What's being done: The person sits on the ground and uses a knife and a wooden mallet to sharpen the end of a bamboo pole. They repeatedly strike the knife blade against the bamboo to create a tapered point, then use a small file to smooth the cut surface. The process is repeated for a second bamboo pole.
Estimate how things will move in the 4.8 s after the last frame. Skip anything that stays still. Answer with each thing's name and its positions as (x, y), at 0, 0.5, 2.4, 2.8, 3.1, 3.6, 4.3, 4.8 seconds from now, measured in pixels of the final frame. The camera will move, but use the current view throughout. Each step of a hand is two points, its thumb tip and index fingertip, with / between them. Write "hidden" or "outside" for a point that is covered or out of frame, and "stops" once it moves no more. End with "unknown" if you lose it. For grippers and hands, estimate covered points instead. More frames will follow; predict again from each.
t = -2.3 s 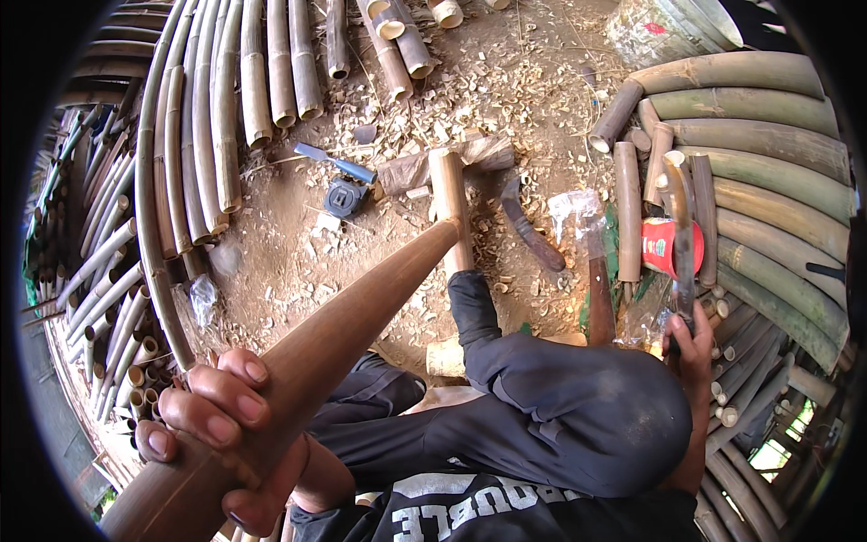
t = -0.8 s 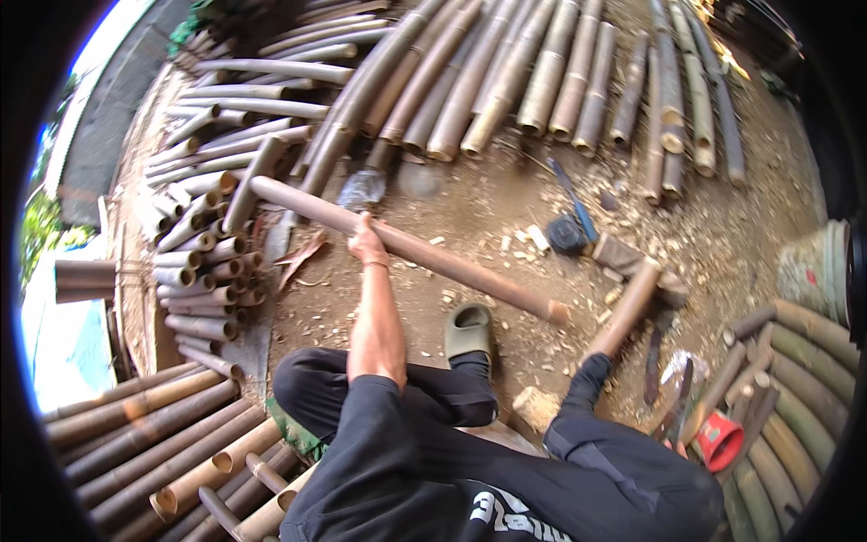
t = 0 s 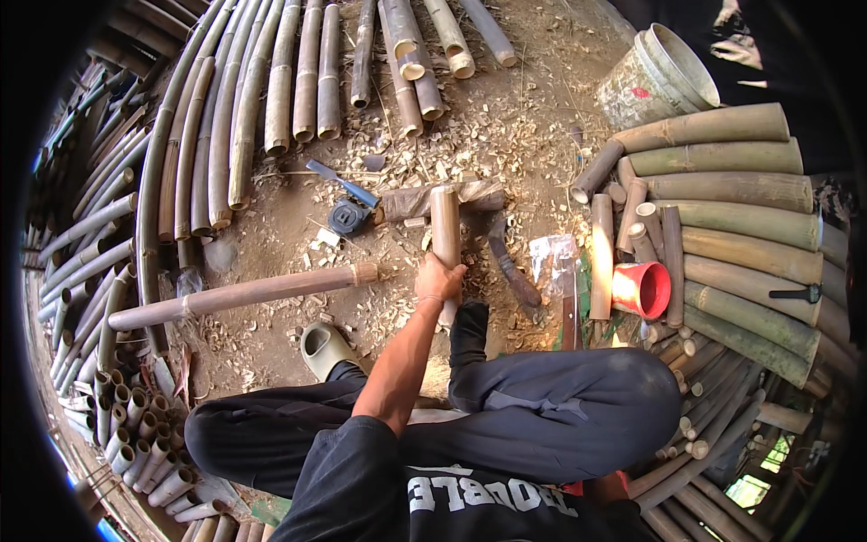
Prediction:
short bamboo tube: (446, 247) (443, 237) (442, 228) stops
machete with wooden handle: (569, 299) (565, 312) (381, 241) (380, 243) (377, 243) (378, 244) (378, 247) (384, 216)
thick wooden mallet: (435, 378) hidden (570, 189) (505, 193) (536, 154) (582, 146) (500, 159) (562, 157)
left hand: (464, 268)/(435, 262) (462, 263)/(432, 259) (373, 245)/(333, 253) (371, 247)/(333, 255) (368, 248)/(331, 256) (370, 250)/(334, 258) (373, 251)/(333, 258) (375, 225)/(342, 216)
right hand: (558, 374)/(577, 350) (549, 367)/(578, 342) (603, 275)/(578, 233) (509, 269)/(531, 203) (521, 199)/(551, 155) (544, 182)/(581, 149) (510, 236)/(538, 181) (546, 229)/(582, 186)

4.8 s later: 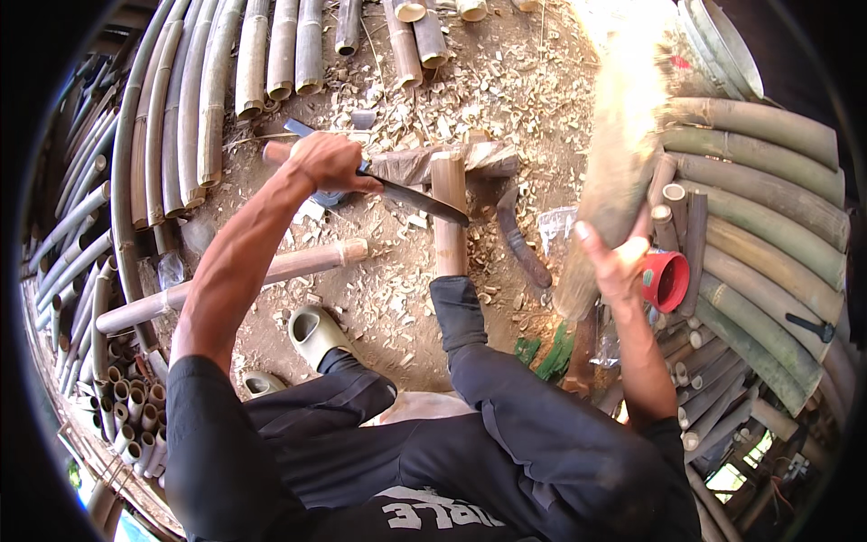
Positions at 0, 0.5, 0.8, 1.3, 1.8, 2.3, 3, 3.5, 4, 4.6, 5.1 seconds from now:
machete with wooden handle: (383, 186) (379, 270) (380, 273) (378, 265) (379, 257) (378, 261) (377, 249) (384, 242) (378, 239) (387, 187) (383, 189)
thick wooden mallet: (620, 156) (587, 207) (588, 204) (469, 343) (517, 255) (456, 369) (462, 335) (482, 362) (526, 254) (592, 230) (601, 186)
left hand: (373, 197)/(334, 186) (353, 283)/(344, 275) (352, 286)/(343, 279) (349, 275)/(337, 275) (349, 268)/(339, 268) (350, 262)/(341, 261) (350, 257)/(337, 256) (356, 251)/(342, 251) (354, 248)/(340, 236) (368, 197)/(326, 207) (367, 197)/(322, 202)
right hand: (578, 228)/(625, 179) (567, 268)/(606, 206) (571, 268)/(605, 204) (522, 306)/(499, 272) (537, 271)/(510, 237) (522, 329)/(487, 299) (530, 327)/(501, 281) (518, 323)/(493, 297) (542, 285)/(526, 241) (588, 305)/(593, 248) (592, 262)/(594, 205)

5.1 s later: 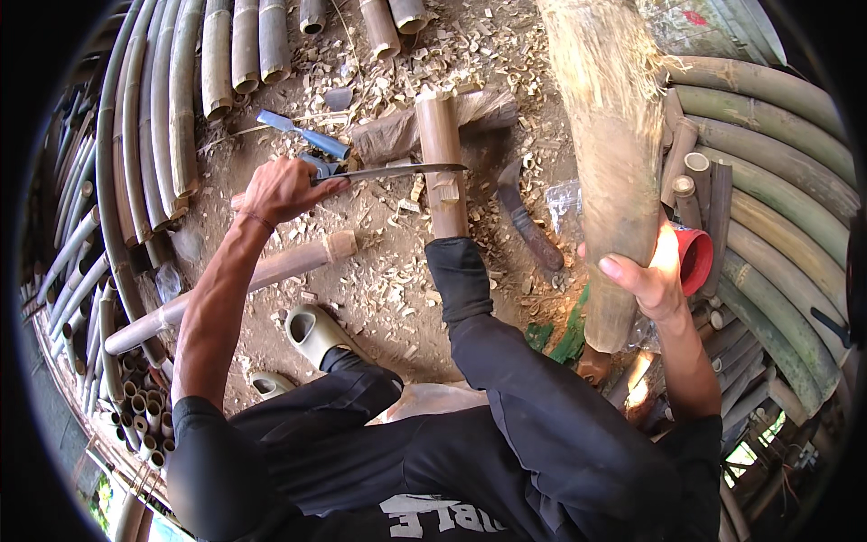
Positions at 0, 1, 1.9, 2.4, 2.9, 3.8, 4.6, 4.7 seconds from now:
machete with wooden handle: (363, 173) (364, 177) (352, 185) (361, 203) (375, 234) (363, 218) (363, 177) (359, 167)
thick wooden mallet: (616, 163) (623, 107) (656, 107) (592, 182) (568, 161) (490, 235) (488, 255) (536, 194)
left hand: (346, 186)/(299, 196) (349, 189)/(304, 201) (330, 198)/(297, 206) (347, 219)/(322, 219) (342, 251)/(329, 247) (335, 229)/(323, 228) (346, 195)/(315, 206) (342, 185)/(309, 197)
right hand: (606, 260)/(608, 184) (568, 164)/(594, 110) (613, 154)/(644, 106) (567, 250)/(599, 185) (562, 248)/(590, 172) (531, 239)/(491, 200) (547, 329)/(548, 248) (562, 298)/(571, 219)

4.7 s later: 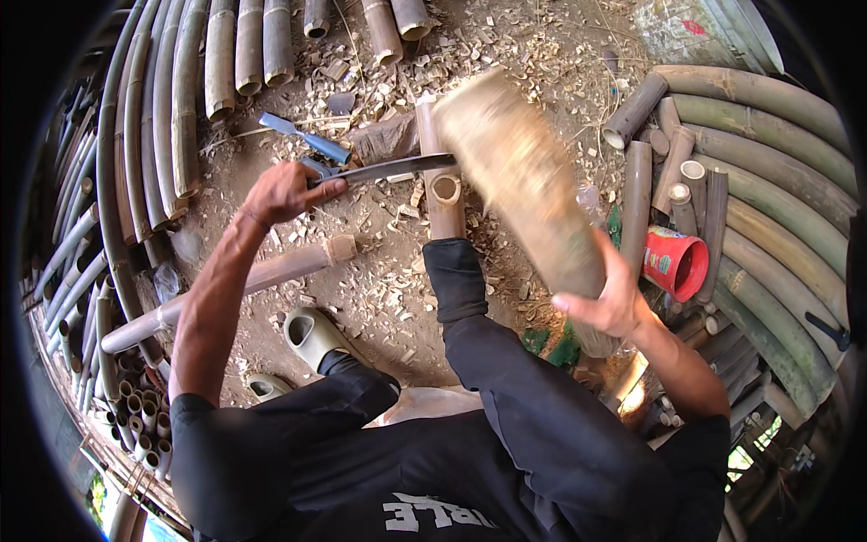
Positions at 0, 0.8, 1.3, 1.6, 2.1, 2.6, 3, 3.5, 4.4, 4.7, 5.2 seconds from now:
machete with wooden handle: (360, 173) (360, 178) (357, 189) (288, 221) (237, 209) (234, 226) stops
thick wooden mallet: (535, 203) (499, 126) (468, 177) (558, 245) (557, 326) (545, 327) (536, 328) (523, 330) stops
curved carving knife: (528, 242) (528, 242) (528, 242) (528, 242) (528, 242) (528, 242) (533, 298) (691, 353) (738, 272) (556, 125) (456, 92)
left hand: (343, 191)/(310, 202) (348, 190)/(296, 202) (348, 200)/(305, 207) (299, 225)/(283, 231) (265, 232)/(237, 226) (460, 205)/(428, 198) (458, 220)/(429, 217) (458, 220)/(427, 219) (467, 227)/(442, 223) (470, 235)/(441, 232) (474, 234)/(524, 248)
right hand: (558, 304)/(568, 227) (502, 204)/(537, 121) (509, 228)/(514, 152) (569, 299)/(593, 246) (572, 344)/(569, 309) (463, 322)/(449, 303) (525, 259)/(541, 228) (626, 277)/(630, 260) (724, 264)/(722, 240) (611, 252)/(604, 207) (518, 238)/(510, 217)

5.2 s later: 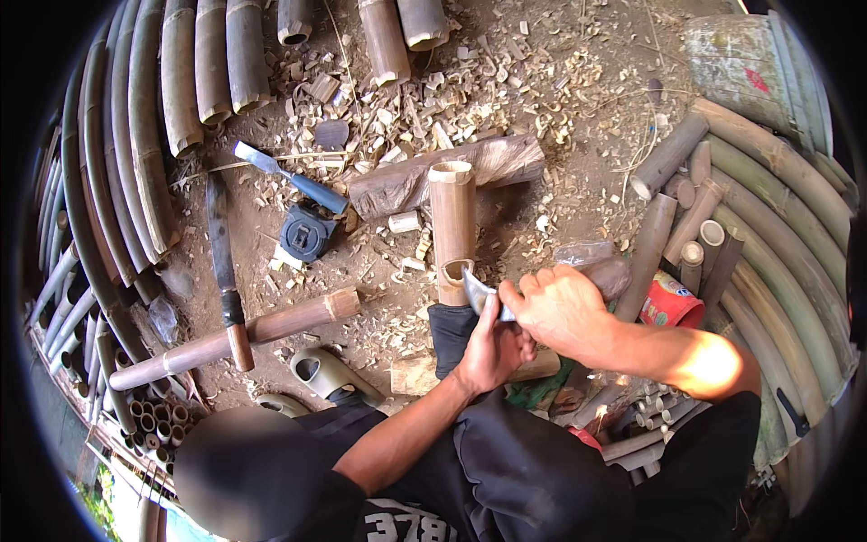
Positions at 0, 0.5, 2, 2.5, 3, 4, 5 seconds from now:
curved carving knife: (508, 301) (467, 321) (489, 284) (479, 315) (482, 300) (430, 338) (423, 299)
left hand: (484, 298)/(532, 317) (473, 310)/(477, 331) (453, 276)/(482, 266) (472, 300)/(495, 316) (483, 291)/(483, 314) (416, 381)/(399, 356) (387, 320)/(385, 298)
right hand: (529, 314)/(524, 292) (478, 344)/(472, 312) (487, 305)/(484, 288) (496, 334)/(495, 307) (489, 326)/(484, 292) (423, 318)/(418, 336) (446, 277)/(430, 279)

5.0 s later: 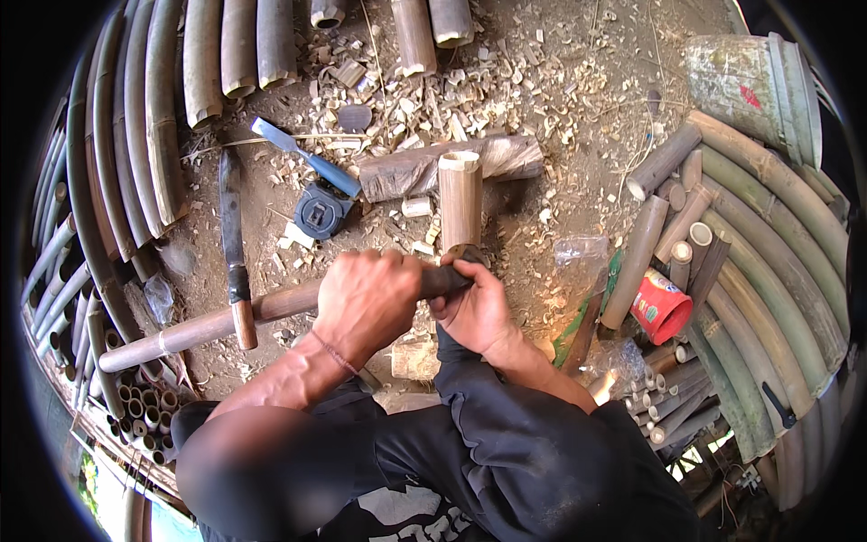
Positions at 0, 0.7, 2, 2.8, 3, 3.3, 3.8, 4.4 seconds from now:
curved carving knife: (433, 280) (444, 279) (475, 309) (481, 309) (451, 307) (441, 313) (469, 310) (453, 237)
left hand: (400, 297)/(399, 276) (417, 285)/(418, 279) (470, 360)/(453, 337) (478, 356)/(463, 327) (406, 333)/(413, 315) (393, 329)/(394, 318) (465, 352)/(449, 331) (469, 254)/(457, 254)
right hand: (457, 259)/(441, 260) (467, 259)/(451, 260) (472, 289)/(460, 298) (478, 288)/(468, 300) (458, 292)/(441, 295) (451, 296)/(434, 298) (462, 299)/(459, 308) (493, 251)/(476, 251)

